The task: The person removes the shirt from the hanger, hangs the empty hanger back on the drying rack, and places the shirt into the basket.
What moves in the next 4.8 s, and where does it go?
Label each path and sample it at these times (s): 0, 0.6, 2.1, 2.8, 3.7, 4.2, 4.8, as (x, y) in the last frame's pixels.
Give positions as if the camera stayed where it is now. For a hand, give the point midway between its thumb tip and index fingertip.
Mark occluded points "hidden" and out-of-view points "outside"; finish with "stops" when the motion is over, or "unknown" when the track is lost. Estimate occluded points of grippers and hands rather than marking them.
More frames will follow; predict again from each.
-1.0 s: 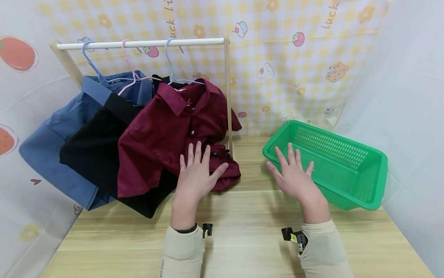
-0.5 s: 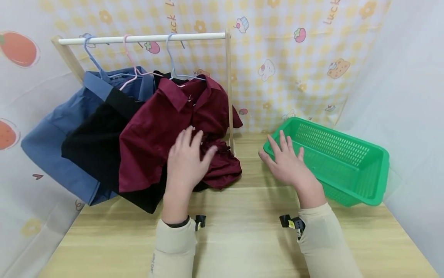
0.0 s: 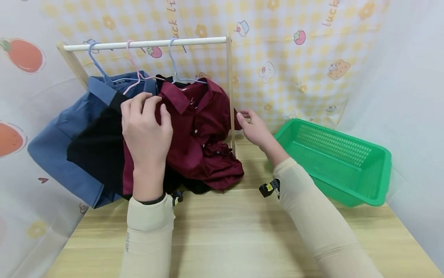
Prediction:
maroon button-up shirt: (189, 135) (189, 132) (140, 148) (208, 186) (237, 195) stops
light blue hanger: (177, 80) (178, 81) (130, 95) (207, 142) (243, 148) (244, 147) (254, 149)
left hand: (158, 99) (149, 100) (41, 104) (154, 147) (180, 164) (177, 162) (185, 161)
right hand: (236, 111) (228, 108) (217, 119) (289, 156) (304, 169) (297, 164) (284, 162)

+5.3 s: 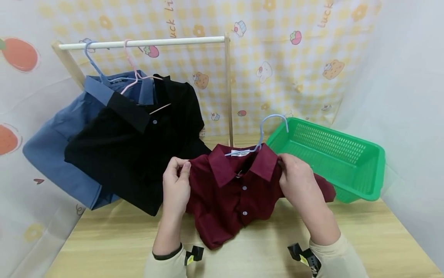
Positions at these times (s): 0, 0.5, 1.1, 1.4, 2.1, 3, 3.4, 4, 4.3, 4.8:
maroon button-up shirt: (236, 193) (230, 190) (231, 192) (234, 194) (236, 192) (242, 199) (241, 201) (240, 198) (245, 195) (246, 198)
light blue hanger: (257, 151) (247, 146) (251, 149) (258, 153) (265, 148) (257, 169) (237, 168) (211, 164) (206, 160) (192, 152)
left hand: (186, 164) (172, 162) (177, 164) (181, 165) unknown
right hand: (277, 160) (284, 158) (280, 164) (278, 164) (286, 160) (265, 169) (274, 170) (286, 163) (295, 157) (281, 167)

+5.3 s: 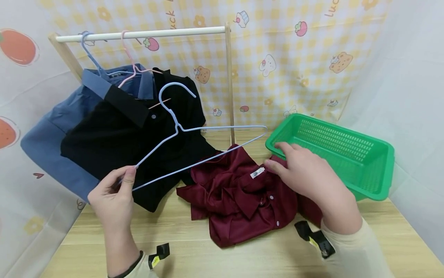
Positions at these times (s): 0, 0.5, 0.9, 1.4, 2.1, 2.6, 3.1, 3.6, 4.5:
light blue hanger: (183, 141) (175, 136) (172, 124) (174, 79) (187, 74) (188, 79) (195, 85) (199, 83) (199, 83)
left hand: (128, 168) (111, 164) (108, 148) (112, 98) (141, 93) (149, 105) (154, 111) (201, 128) (215, 189)
right hand: (267, 154) (240, 117) (229, 98) (228, 104) (228, 105) (228, 104) (228, 102) (237, 129) (281, 192)

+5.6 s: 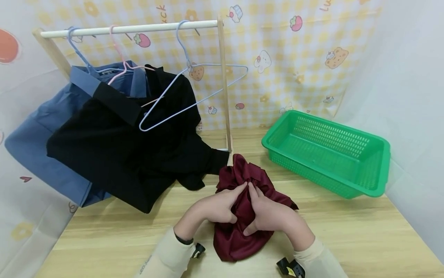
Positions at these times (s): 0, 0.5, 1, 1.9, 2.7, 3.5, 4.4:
maroon button-up shirt: (246, 207) (243, 212) (251, 220) (242, 216) (244, 214) (240, 212) (250, 210)
left hand: (239, 203) (236, 214) (248, 223) (245, 209) (241, 222) (234, 218) (238, 210)
right hand: (244, 206) (245, 209) (250, 216) (235, 219) (243, 215) (240, 214) (262, 211)

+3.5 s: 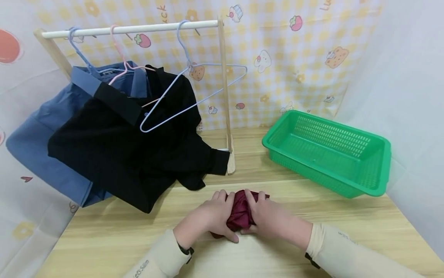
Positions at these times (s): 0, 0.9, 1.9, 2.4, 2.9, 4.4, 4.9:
maroon button-up shirt: (240, 212) (250, 209) (299, 145) (302, 150) (305, 150) (322, 141) (322, 141)
left hand: (235, 218) (238, 210) (292, 137) (291, 151) (295, 152) (112, 68) (79, 88)
right hand: (241, 214) (262, 211) (300, 152) unknown

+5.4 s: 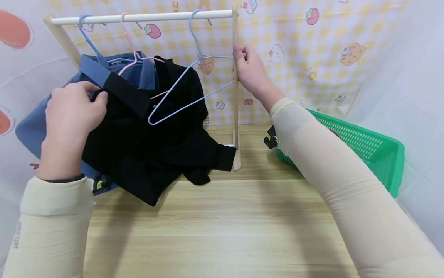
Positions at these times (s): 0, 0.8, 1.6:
left hand: (92, 88) (87, 84) (79, 98)

